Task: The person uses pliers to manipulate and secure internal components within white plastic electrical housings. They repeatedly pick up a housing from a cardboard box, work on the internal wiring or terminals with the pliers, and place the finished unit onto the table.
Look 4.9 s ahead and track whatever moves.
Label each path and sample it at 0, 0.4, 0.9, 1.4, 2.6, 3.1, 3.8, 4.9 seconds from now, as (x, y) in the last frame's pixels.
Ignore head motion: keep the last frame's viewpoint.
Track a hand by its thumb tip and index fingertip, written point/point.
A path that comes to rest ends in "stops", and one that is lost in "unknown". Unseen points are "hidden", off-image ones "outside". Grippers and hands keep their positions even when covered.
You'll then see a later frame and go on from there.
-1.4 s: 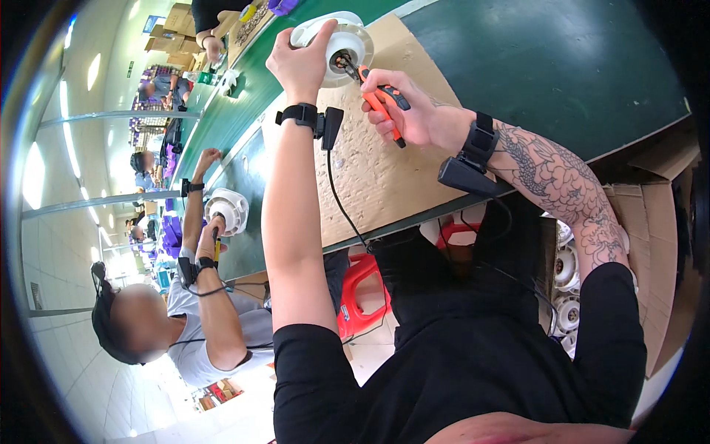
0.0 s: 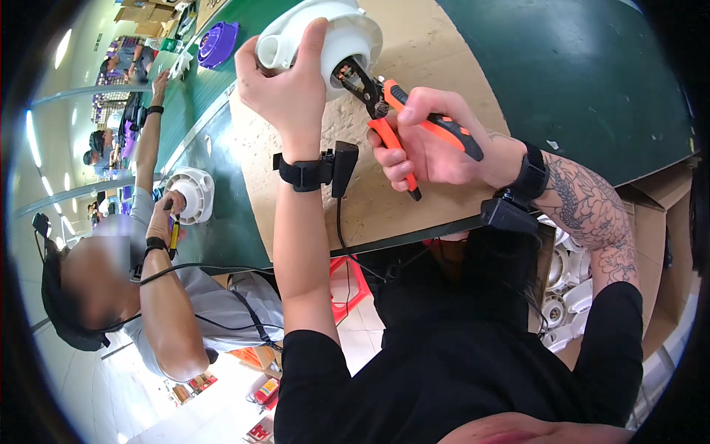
orange-handled pliers: (383, 109) (384, 103) (372, 213) (399, 34) (461, 28) (420, 91) (413, 81) hidden
white plastic housing: (322, 47) (328, 46) (242, 70) (310, 57) (296, 2) (247, 31) stops
small copper-wound motor part: (348, 73) (349, 69) (303, 176) (313, 8) (178, 90) stops
left hand: (316, 22)/(275, 32) (317, 24)/(277, 32) (207, 56)/(203, 76) (245, 54)/(266, 59) (296, 13)/(290, 23) (380, 160)/(358, 126) (374, 166)/(357, 139) (442, 234)/(442, 77)
right hand: (396, 119)/(387, 142) (386, 130)/(383, 144) (392, 260)/(373, 235) (406, 76)/(419, 32) (471, 54)/(447, 50) (419, 116)/(440, 92) (575, 288)/(593, 286) (414, 221)/(364, 135)

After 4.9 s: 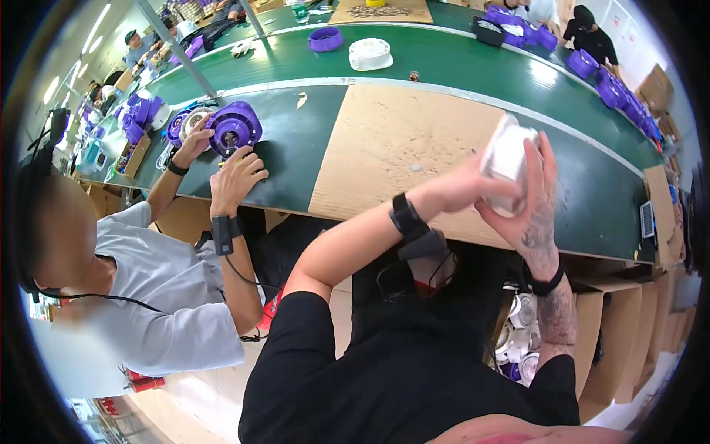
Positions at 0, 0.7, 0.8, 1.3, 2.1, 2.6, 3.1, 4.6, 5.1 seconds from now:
orange-handled pliers: hidden (499, 170) (515, 158) (498, 136) (444, 161) (487, 120) (478, 117) (472, 106) (460, 111)
white plastic housing: (508, 164) (418, 92) (426, 98) (428, 102) (423, 103) (441, 124) (440, 135) (427, 99) (417, 88)
small copper-wound motor part: hidden (427, 87) (436, 95) (437, 99) (431, 97) (452, 122) (453, 127) (448, 100) (437, 97)
left hand: (515, 194)/(522, 147) (402, 94)/(414, 86) (412, 97)/(422, 93) (412, 102)/(421, 96) (407, 100)/(414, 97) (424, 112)/(433, 108) (423, 115)/(432, 118) (429, 110)/(426, 90) (429, 90)/(394, 78)
right hand: (491, 197)/(528, 139) (503, 191)/(511, 174) (521, 174)/(515, 171) (484, 151)/(475, 139) (447, 168)/(449, 154) (514, 126)/(503, 101) (503, 124)/(491, 98) (493, 123)/(488, 92) (467, 130)/(478, 115)

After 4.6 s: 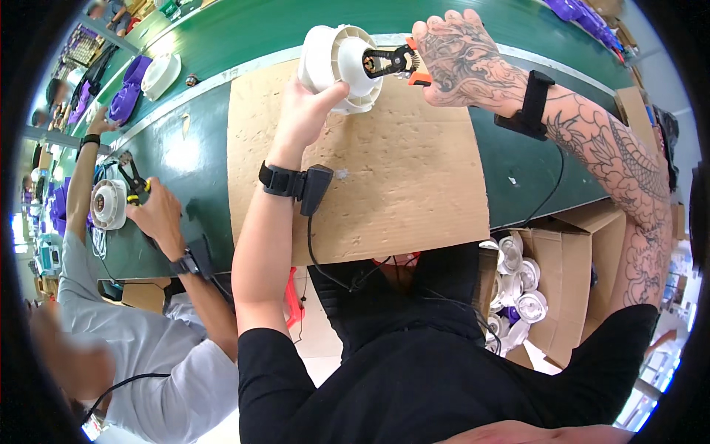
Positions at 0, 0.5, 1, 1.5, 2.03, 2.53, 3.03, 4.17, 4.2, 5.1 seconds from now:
orange-handled pliers: (407, 61) (391, 70) (366, 90) (366, 110) (382, 89) (393, 99) (380, 85) (373, 77) (376, 79) (369, 87)
white plastic housing: (341, 69) (322, 59) (305, 56) (306, 51) (318, 45) (337, 32) (316, 30) (304, 30) (304, 28) (306, 40)
small copper-wound motor part: (371, 63) (354, 63) hidden hidden hidden hidden hidden (334, 51) (336, 49) hidden
left hand: (346, 84)/(337, 55) (339, 58)/(286, 55) (328, 58)/(280, 50) (322, 68)/(267, 53) (333, 69)/(279, 36) (338, 69)/(292, 38) (317, 60)/(270, 40) (305, 60)/(270, 48) (307, 60)/(270, 46) (315, 60)/(277, 50)
right hand: (443, 83)/(429, 39) (407, 97)/(418, 71) (371, 122)/(396, 102) (387, 129)/(378, 150) (381, 123)/(405, 104) (391, 124)/(397, 122) (390, 116)/(386, 121) (387, 98)/(387, 116) (382, 100)/(385, 115) (373, 118)/(386, 103)

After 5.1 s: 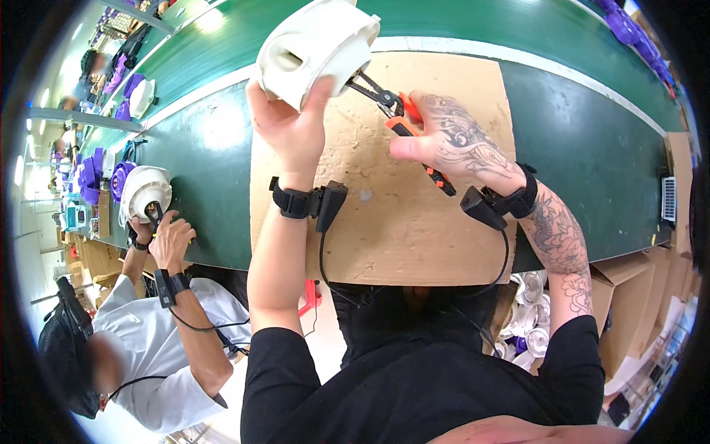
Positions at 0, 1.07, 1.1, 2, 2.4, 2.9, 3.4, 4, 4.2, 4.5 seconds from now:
orange-handled pliers: (395, 108) (381, 127) (381, 128) (369, 132) (370, 130) (375, 261) (436, 29) (514, 110) (493, 111) (489, 104)
white plastic housing: (316, 51) (326, 67) (326, 68) (313, 68) (319, 74) (224, 86) (305, 83) (326, 62) (349, 26) (338, 25)
small copper-wound motor part: hidden (351, 96) (351, 96) (337, 96) (340, 98) (300, 236) (407, 13) (431, 31) stops
left hand: (326, 77)/(282, 63) (320, 75)/(282, 72) (324, 76)/(282, 72) (311, 67)/(280, 65) (319, 64)/(288, 65) (198, 84)/(217, 83) (293, 65)/(298, 69) (305, 58)/(307, 62) (323, 23)/(322, 29) (343, 20)/(339, 17)
right hand: (394, 149)/(416, 126) (384, 146)/(395, 162) (384, 147)/(396, 164) (369, 159)/(375, 171) (364, 148)/(379, 163) (397, 297)/(370, 302) (431, 51)/(453, 53) (501, 133)/(493, 129) (487, 144)/(477, 137) (484, 125)/(468, 130)

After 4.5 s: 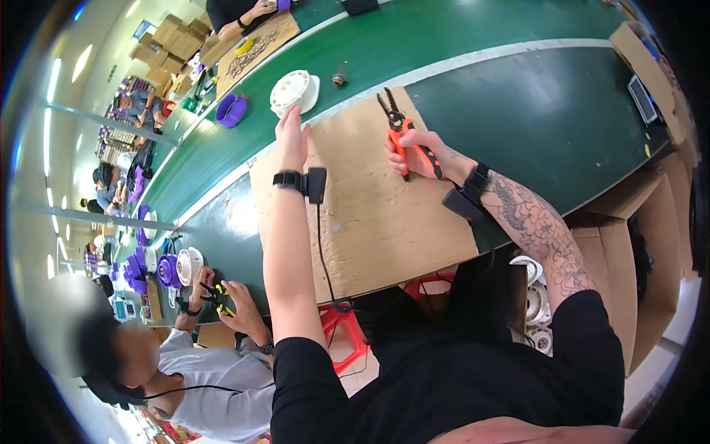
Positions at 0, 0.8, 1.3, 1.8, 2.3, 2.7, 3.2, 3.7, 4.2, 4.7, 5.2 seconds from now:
orange-handled pliers: (398, 123) (562, 309) (598, 311) (583, 319) (613, 319) (622, 342) (535, 410) (416, 151) (388, 128) (367, 164) (371, 171)
white plastic housing: hidden (586, 313) (586, 313) (587, 313) (588, 325) (589, 335) (475, 277) (319, 131) (315, 158) (317, 175) (315, 182)
left hand: (297, 107)/(296, 104) (372, 260)/(370, 253) (379, 259)/(378, 252) (377, 261)/(375, 253) (377, 283)/(378, 278) (505, 349)/(519, 333) (444, 295)/(445, 234) (315, 153)/(294, 134) (311, 169)/(294, 151) (292, 173)/(292, 156) (298, 173)/(292, 160)
right hand: (399, 140)/(395, 149) (548, 312)/(566, 301) (587, 318)/(606, 310) (576, 334)/(591, 315) (600, 329)/(608, 322) (605, 347)/(618, 334) (496, 405)/(514, 383) (421, 199)/(414, 153) (401, 141)/(390, 114) (408, 163)/(381, 136) (414, 175)/(378, 143)

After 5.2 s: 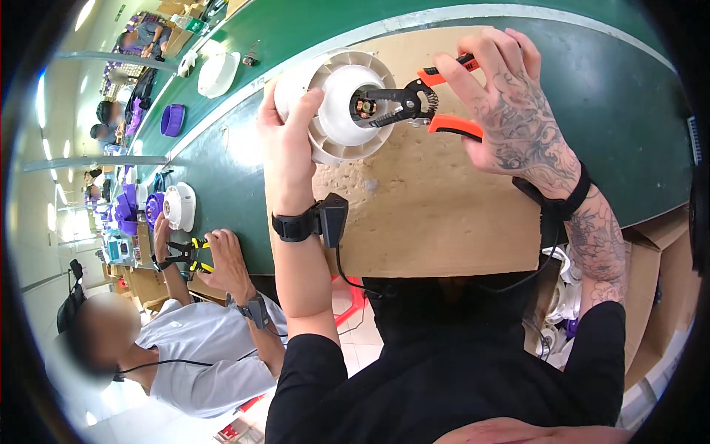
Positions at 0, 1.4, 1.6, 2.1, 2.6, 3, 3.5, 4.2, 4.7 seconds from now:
orange-handled pliers: (424, 101) (430, 91) (432, 86) stops
white plastic housing: (336, 105) (341, 97) (344, 89) (346, 88) (347, 87) (349, 86) (349, 82) stops
left hand: (314, 90)/(306, 73) (207, 107)/(301, 61) (210, 108)/(307, 60) (342, 103)/(307, 57) (342, 102)/(302, 56) (347, 101)/(309, 54) (327, 102)/(303, 55) (340, 102)/(297, 48) (347, 101)/(304, 48)
right hand: (479, 120)/(444, 63) (471, 113)/(445, 58) (473, 109)/(448, 53) (468, 109)/(445, 54) (472, 131)/(460, 69) (474, 129)/(460, 68) (471, 125)/(465, 66) (469, 110)/(464, 60) (479, 118)/(464, 76)

